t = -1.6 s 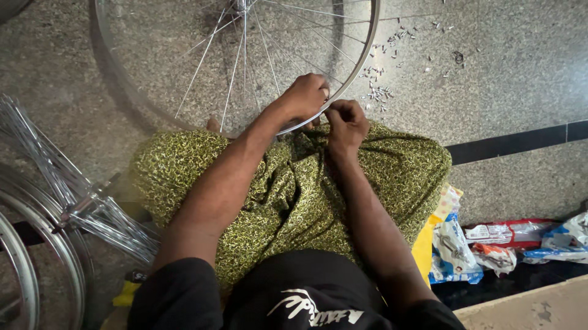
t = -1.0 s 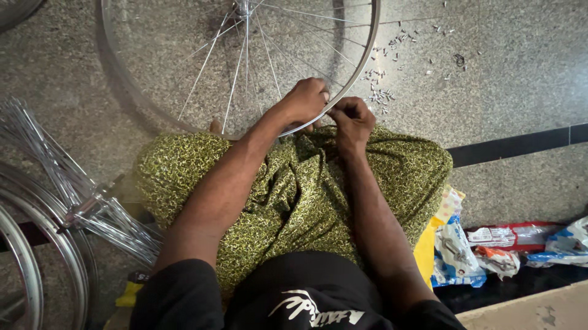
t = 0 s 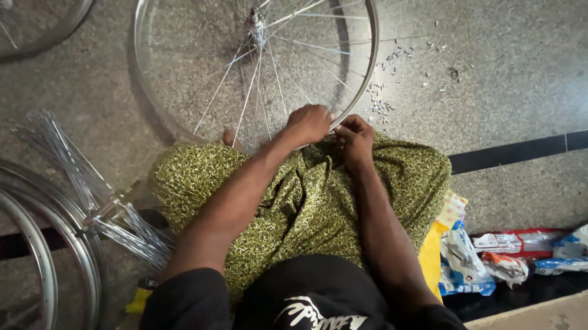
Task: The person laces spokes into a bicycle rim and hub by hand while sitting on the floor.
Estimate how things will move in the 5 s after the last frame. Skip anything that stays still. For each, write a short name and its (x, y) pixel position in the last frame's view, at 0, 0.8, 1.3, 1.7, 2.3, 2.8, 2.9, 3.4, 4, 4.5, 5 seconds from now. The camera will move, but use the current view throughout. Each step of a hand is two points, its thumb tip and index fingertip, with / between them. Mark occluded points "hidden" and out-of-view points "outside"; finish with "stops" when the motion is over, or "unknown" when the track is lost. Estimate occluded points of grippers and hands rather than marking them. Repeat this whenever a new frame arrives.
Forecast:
partly laced silver bicycle wheel: (257, 33) (256, 30) (259, 29) (257, 33) (267, 38) stops
left hand: (330, 115)/(322, 121) (329, 118)/(325, 126) (328, 118)/(319, 127) (261, 67)/(253, 60) (287, 96)/(281, 92) (293, 98)/(290, 104) (294, 96)/(291, 102) (257, 34)/(264, 20) (240, 15)/(242, 13) (248, 37)/(244, 37) (252, 75)/(244, 77)
right hand: (335, 127)/(337, 125) (340, 128)/(340, 126) (366, 116)/(361, 107) (340, 124)/(331, 128) (373, 105)/(376, 92) (314, 116)/(311, 113) (306, 121)/(305, 120) (303, 131)/(301, 133) stops

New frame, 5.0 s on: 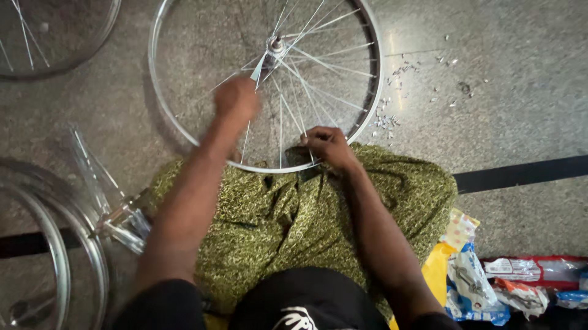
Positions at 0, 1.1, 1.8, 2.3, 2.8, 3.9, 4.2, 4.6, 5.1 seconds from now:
partly laced silver bicycle wheel: (270, 53) (274, 58) (242, 56) (245, 54) (250, 49) stops
left hand: (257, 87)/(250, 89) (289, 155)/(284, 155) (305, 124)/(302, 127) (316, 124)/(311, 125) (322, 125)/(315, 127) (317, 135)/(312, 135) (320, 129)/(312, 135) (321, 132)/(313, 137) (325, 127)/(313, 134)
right hand: (305, 142)/(302, 143) (371, 128)/(368, 119) (332, 149)/(330, 146) (322, 145)/(324, 143) stops

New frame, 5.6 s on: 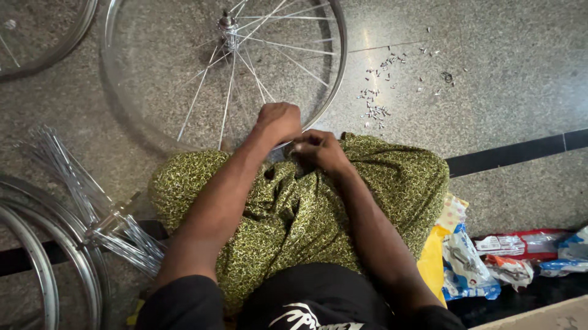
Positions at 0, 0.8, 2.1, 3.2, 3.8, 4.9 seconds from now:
partly laced silver bicycle wheel: (228, 36) (231, 28) (233, 33) (234, 33) (236, 32) (239, 31)
left hand: (294, 128)/(288, 126) (316, 108)/(312, 111) (313, 111)/(310, 120) (314, 114)/(309, 115) stops
right hand: (304, 147)/(300, 146) (336, 124)/(334, 120) (317, 131)/(317, 128) (317, 125)/(318, 123) stops

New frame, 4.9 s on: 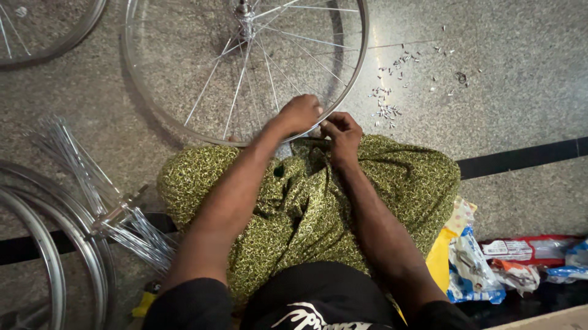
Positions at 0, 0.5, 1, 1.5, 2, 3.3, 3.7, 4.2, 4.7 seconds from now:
partly laced silver bicycle wheel: (245, 23) (264, 24) (266, 20) (268, 29) (277, 36) (261, 37) (260, 32) (259, 30) (264, 35)
left hand: (323, 111)/(316, 114) (258, 56)/(250, 43) (252, 56)/(247, 37) (258, 35)/(252, 25) (297, 81)/(290, 84) (328, 116)/(325, 113) (325, 113)/(323, 111) (325, 112)/(321, 112) (327, 113)/(322, 115)
right hand: (323, 122)/(326, 119) (364, 101)/(367, 94) (293, 72)/(296, 60) (305, 113)/(302, 113) (300, 117)/(295, 120) (359, 106)/(359, 101) (376, 102)/(379, 96) (356, 123)/(356, 116) (333, 133)/(335, 132)

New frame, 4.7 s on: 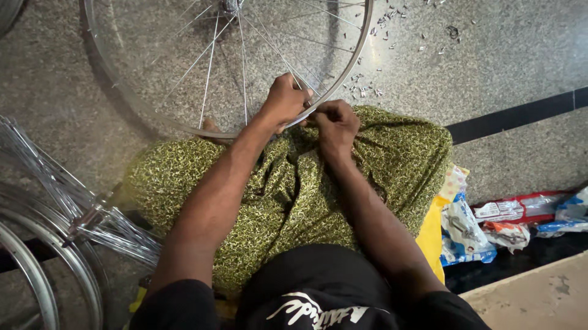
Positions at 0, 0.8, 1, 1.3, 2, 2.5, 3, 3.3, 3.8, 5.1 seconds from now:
left hand: (311, 91)/(305, 94) (307, 101)/(302, 96) (310, 98)/(303, 101) (312, 100)/(305, 101) (314, 101)/(305, 102) (315, 99)/(302, 107) (313, 101)/(305, 105) (312, 102)/(304, 106) (304, 89)/(295, 77) (306, 93)/(301, 95)
right hand: (318, 113)/(319, 113) (316, 110)/(324, 109) (313, 111)/(319, 109) (313, 113)/(318, 110) (315, 113)/(318, 111) (317, 113)/(319, 112) (316, 112)/(320, 112) (314, 112)/(319, 111) (308, 118)/(312, 118) (360, 96)/(359, 89)

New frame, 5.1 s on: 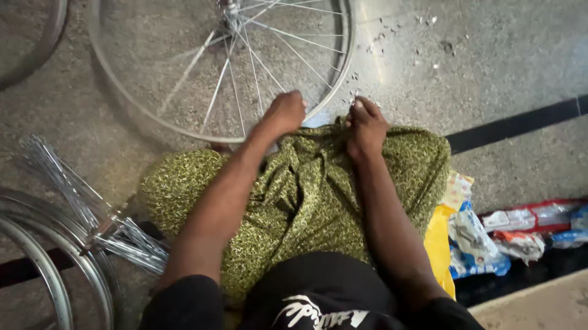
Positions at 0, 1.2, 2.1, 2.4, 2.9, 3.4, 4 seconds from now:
partly laced silver bicycle wheel: (227, 16) (241, 15) (241, 18) stops
left hand: (305, 101)/(301, 104) (325, 104)/(325, 106) (321, 106)/(317, 108) (321, 104)/(315, 109) (323, 106)/(316, 110) (324, 103)/(316, 111) (317, 105)/(315, 100)
right hand: (356, 102)/(356, 96) (333, 119)/(334, 116) (323, 121)/(326, 118) (322, 117)/(324, 116) (324, 118)/(325, 118) (327, 118)/(328, 118) (331, 119)/(331, 116)

